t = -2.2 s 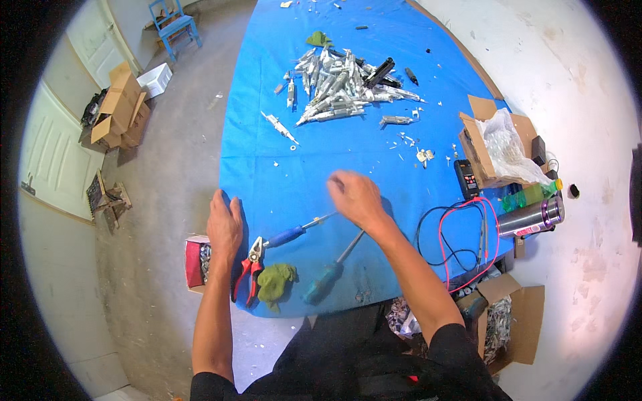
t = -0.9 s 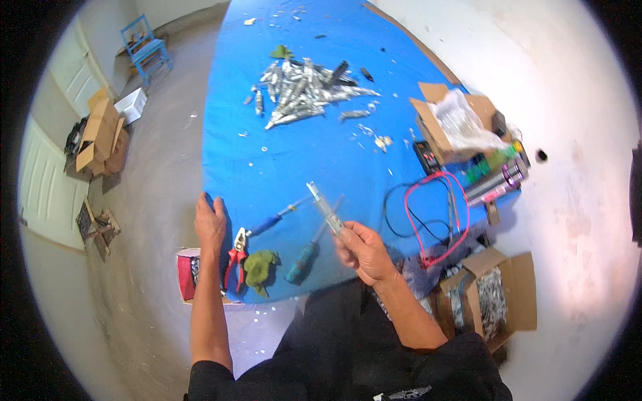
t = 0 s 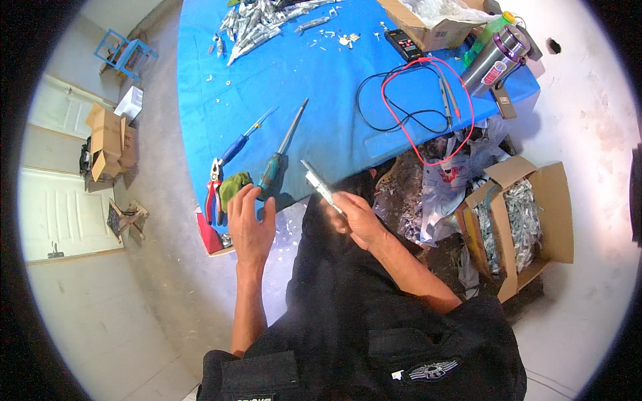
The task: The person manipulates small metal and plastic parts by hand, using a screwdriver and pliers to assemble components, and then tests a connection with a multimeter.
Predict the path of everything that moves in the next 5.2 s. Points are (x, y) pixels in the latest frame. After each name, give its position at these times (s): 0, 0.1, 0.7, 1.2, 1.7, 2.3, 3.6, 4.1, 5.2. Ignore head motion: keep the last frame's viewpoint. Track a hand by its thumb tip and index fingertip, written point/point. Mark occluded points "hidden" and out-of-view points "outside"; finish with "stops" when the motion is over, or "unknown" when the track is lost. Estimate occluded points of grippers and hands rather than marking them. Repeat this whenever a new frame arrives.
teal-handled screwdriver: (278, 158) (278, 158) (270, 174) (252, 228) (248, 232) (250, 230) (246, 230) (252, 237) (253, 239)
white and metal motor assembly with shaft: (328, 194) (323, 194) (315, 191) (315, 188) (312, 187) (310, 188) stops
left hand: (268, 201)/(257, 190) (268, 197)/(256, 184) (263, 198)/(254, 190) (244, 251)/(237, 231) (236, 256)/(235, 237) (247, 251)/(240, 231) (249, 249)/(241, 231) (250, 244)/(253, 245) (248, 246)/(253, 249)
right hand: (334, 195)/(324, 205) (329, 198)/(322, 206) (318, 198)/(314, 208) (314, 197)/(313, 206) (315, 192)/(314, 211) (312, 192)/(314, 210) (308, 191)/(316, 214) stops

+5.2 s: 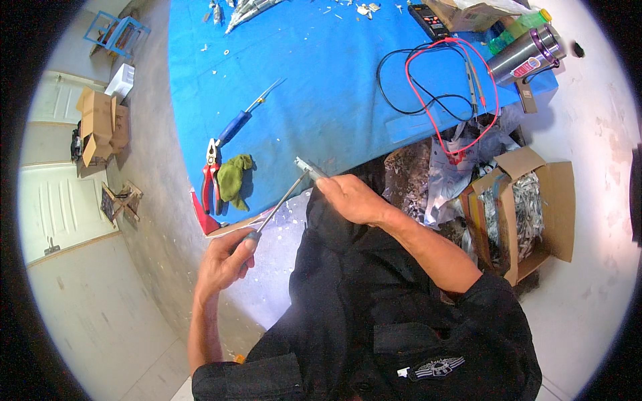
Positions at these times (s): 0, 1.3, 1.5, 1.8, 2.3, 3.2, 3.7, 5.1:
left hand: (252, 239)/(256, 240) (256, 249)/(249, 230) (257, 248)/(248, 227) (248, 246)/(241, 227) (252, 254)/(241, 224) (246, 261)/(245, 236) stops

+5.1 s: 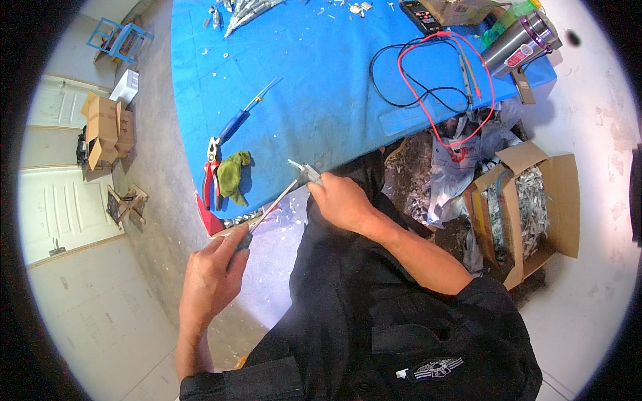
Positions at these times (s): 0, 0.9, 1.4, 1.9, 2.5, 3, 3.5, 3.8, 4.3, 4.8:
teal-handled screwdriver: (250, 232) (249, 231) (248, 233) (252, 233) (252, 236) (254, 235) (267, 222) (283, 221) (301, 207) (278, 249)
white and metal motor assembly with shaft: (313, 175) (312, 176) (312, 178) (314, 175) (314, 177) (314, 177) (315, 178) (317, 177) (319, 170) (338, 176)
left hand: (244, 254)/(243, 227) (250, 246)/(245, 228) (247, 247)/(243, 229) (253, 250)/(247, 230) (251, 251)/(248, 237) (255, 250)/(250, 233) (267, 235)/(264, 220) (285, 231)/(282, 218) (306, 217)/(300, 206) (283, 260)/(278, 248)
right hand: (309, 185)/(324, 191) (309, 186)/(324, 192) (310, 190)/(325, 194) (310, 185)/(324, 190) (311, 187)/(326, 192) (312, 189)/(327, 191) (309, 187)/(318, 196) (310, 189)/(323, 206) (313, 177)/(316, 189) (343, 172)/(331, 171)

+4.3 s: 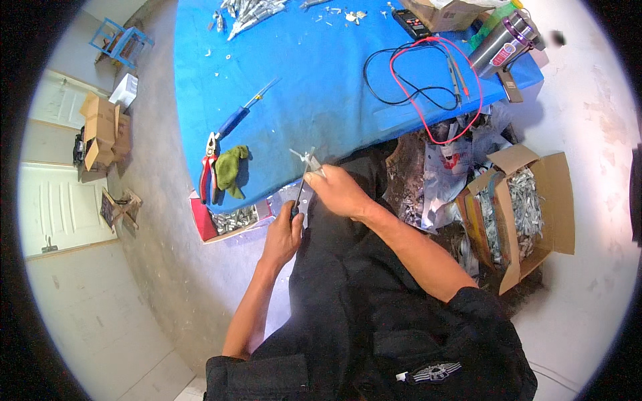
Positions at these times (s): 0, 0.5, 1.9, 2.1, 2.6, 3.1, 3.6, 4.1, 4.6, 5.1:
teal-handled screwdriver: (296, 206) (273, 245) (293, 243) (290, 250) (292, 251) (298, 250) (297, 251) (280, 244) (243, 224) (266, 234)
white and metal motor assembly with shaft: (315, 166) (334, 170) (328, 178) (332, 173) (333, 175) (333, 177) (333, 176) (332, 177) (326, 180) (336, 166)
left hand: (301, 216)/(295, 205) (277, 257)/(273, 245) (299, 254)/(291, 242) (296, 260)/(288, 248) (299, 262)/(291, 250) (303, 261)/(296, 249) (297, 257)/(306, 257) (288, 261)/(274, 240) (242, 243)/(236, 220) (267, 252)/(257, 232)
right hand: (309, 173)/(312, 186) (339, 165)/(326, 166) (319, 176)/(319, 169) (324, 172)/(323, 167) (322, 176)/(321, 168) (320, 178)/(321, 171) (323, 178)/(323, 170) (320, 180)/(323, 171) (317, 187)/(321, 172) (328, 171)/(332, 158)

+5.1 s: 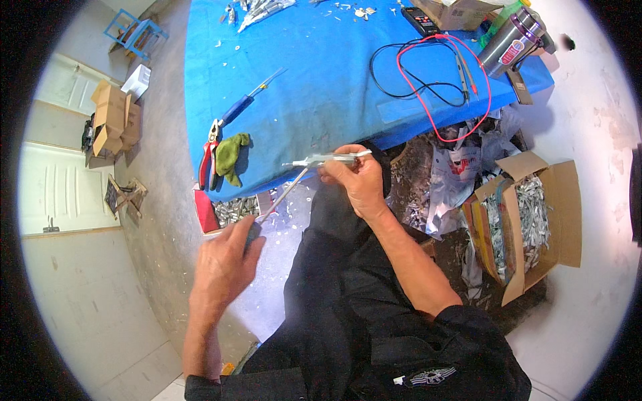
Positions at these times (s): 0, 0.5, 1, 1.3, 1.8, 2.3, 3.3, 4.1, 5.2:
teal-handled screwdriver: (260, 223) (275, 232) (284, 229) (276, 230) (256, 224) (250, 229) (259, 160) (265, 122) (265, 122)
white and metal motor assembly with shaft: (337, 158) (333, 162) (334, 157) (331, 159) (327, 166) (324, 175) (334, 182) (347, 183) (335, 205)
gray plastic frame piece: hidden hidden hidden hidden hidden hidden (321, 188) (336, 178) (321, 190)
left hand: (259, 242)/(250, 220) (278, 253)/(270, 232) (289, 248)/(281, 231) (279, 249)/(273, 230) (253, 240)/(254, 223) (247, 237)/(250, 230) (260, 173)/(252, 156) (336, 195)/(329, 171) (323, 198)/(327, 196)
right hand: (328, 163)/(333, 151) (327, 163)/(330, 157) (326, 160)/(331, 152) (322, 165)/(326, 156) (319, 175)/(324, 163) (319, 184)/(321, 171) (323, 197)/(329, 176) (341, 197)/(350, 174) (331, 218)/(334, 214)

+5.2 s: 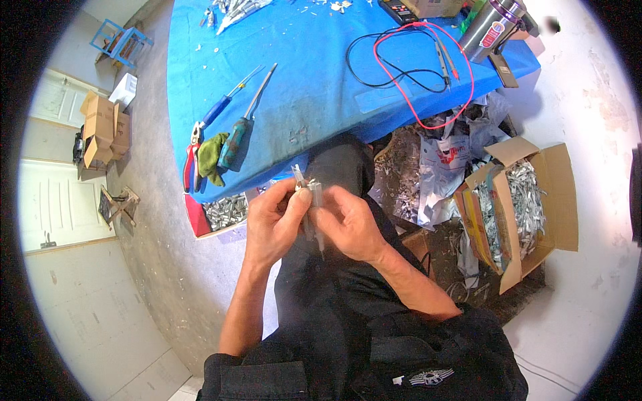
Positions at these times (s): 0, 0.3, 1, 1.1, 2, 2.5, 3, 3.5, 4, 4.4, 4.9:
white and metal motor assembly with shaft: (316, 198) (317, 200) (320, 218) (321, 219) (336, 201) (331, 210) (365, 194) (332, 210) (362, 183) (497, 193) (500, 208)
gray plastic frame piece: (301, 184) (302, 186) (303, 201) (303, 201) (293, 232) (299, 238) (249, 200) (275, 227) (259, 203) (267, 164) hidden
left hand: (304, 192)/(308, 190) (306, 193)/(305, 192) (305, 209)/(308, 215) (305, 212)/(308, 217) (303, 239)/(299, 216) (305, 240)/(299, 222) (239, 203)/(246, 191) (264, 212)/(274, 215) (248, 194)/(257, 189) (248, 153)/(257, 144) (432, 207)/(428, 188)
right hand: (313, 212)/(316, 207) (316, 203)/(322, 201) (308, 231)/(319, 227) (309, 229)/(320, 228) (332, 194)/(331, 202) (327, 198)/(328, 207) (376, 169)/(360, 183) (327, 219)/(339, 212) (351, 191)/(357, 195) (509, 173)/(502, 180) (514, 210)/(507, 202)

